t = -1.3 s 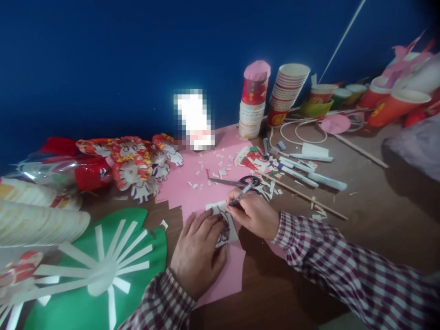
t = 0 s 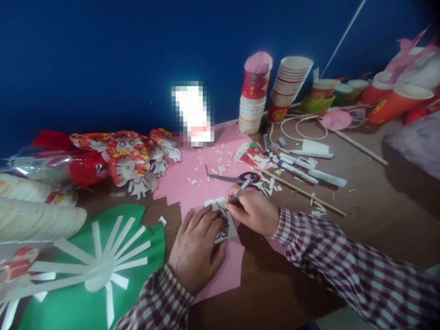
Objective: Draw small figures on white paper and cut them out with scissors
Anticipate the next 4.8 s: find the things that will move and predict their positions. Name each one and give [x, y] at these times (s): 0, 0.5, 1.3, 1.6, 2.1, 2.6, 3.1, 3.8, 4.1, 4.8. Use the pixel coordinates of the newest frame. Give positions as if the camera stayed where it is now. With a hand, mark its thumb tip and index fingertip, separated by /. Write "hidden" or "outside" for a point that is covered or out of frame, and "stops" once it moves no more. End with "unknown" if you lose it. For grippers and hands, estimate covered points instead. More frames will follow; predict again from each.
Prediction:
black and silver pen: [239, 192] [239, 191] [241, 179] [236, 185] stops
right hand: [228, 205]/[228, 204] [228, 206]/[229, 205] [224, 194]/[223, 196] [220, 197]/[222, 199] stops

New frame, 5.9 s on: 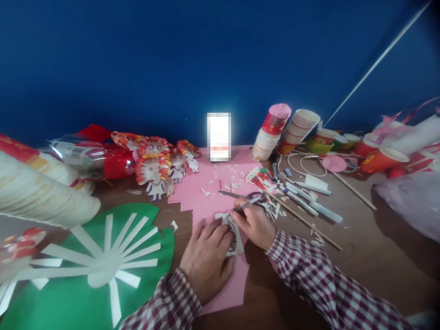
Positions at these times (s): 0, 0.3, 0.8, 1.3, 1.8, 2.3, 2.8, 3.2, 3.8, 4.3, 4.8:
black and silver pen: [248, 203] [249, 203] [249, 203] [248, 203] [248, 202] [248, 202] [248, 201] [250, 202] [252, 205] [251, 197] [262, 208]
right hand: [233, 211]/[234, 215] [233, 211]/[234, 214] [233, 212]/[234, 214] [232, 212]/[233, 213] [233, 212]/[234, 214] [234, 213]/[234, 215] [234, 214]/[234, 215] [234, 212]/[234, 213] [236, 211]/[235, 209] [232, 205]/[230, 203] [244, 214]/[243, 214]

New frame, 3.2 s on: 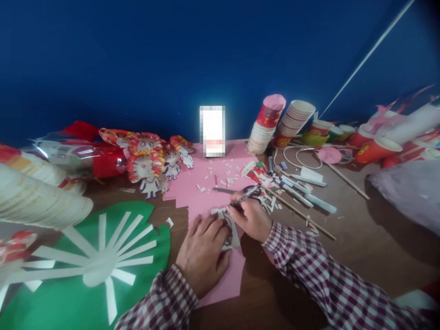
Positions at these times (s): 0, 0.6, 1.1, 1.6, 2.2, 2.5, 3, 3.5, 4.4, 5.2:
black and silver pen: [245, 196] [247, 200] [245, 192] [257, 202] [248, 198] [247, 199] [248, 200] [246, 200] [246, 200] [250, 198]
right hand: [229, 206]/[229, 208] [231, 205]/[230, 204] [226, 200]/[224, 198] [239, 208]/[238, 209] [233, 205]/[234, 207] [231, 207]/[231, 208] [231, 207]/[230, 208] [230, 207]/[230, 207] [230, 208]/[230, 210] [236, 203]/[236, 204]

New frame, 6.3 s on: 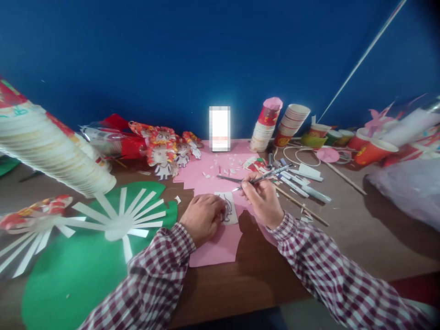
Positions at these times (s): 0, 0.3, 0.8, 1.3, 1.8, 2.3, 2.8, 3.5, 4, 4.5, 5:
black and silver pen: [260, 179] [259, 193] [254, 203] [252, 202] [252, 202] [251, 203] [251, 202] [251, 201] stops
right hand: [244, 181]/[244, 185] [243, 200]/[243, 201] [238, 208]/[238, 211] [235, 209]/[235, 211] [234, 210]/[235, 211] [234, 210]/[234, 212] [234, 209]/[235, 212] [234, 210]/[235, 212] [235, 209]/[235, 210] [237, 208]/[238, 211] [238, 207]/[239, 210]

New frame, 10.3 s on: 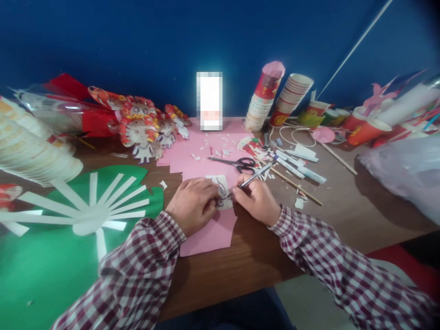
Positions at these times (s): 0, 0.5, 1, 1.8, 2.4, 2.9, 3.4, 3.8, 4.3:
right hand: [234, 188]/[237, 192] [229, 194]/[230, 197] stops

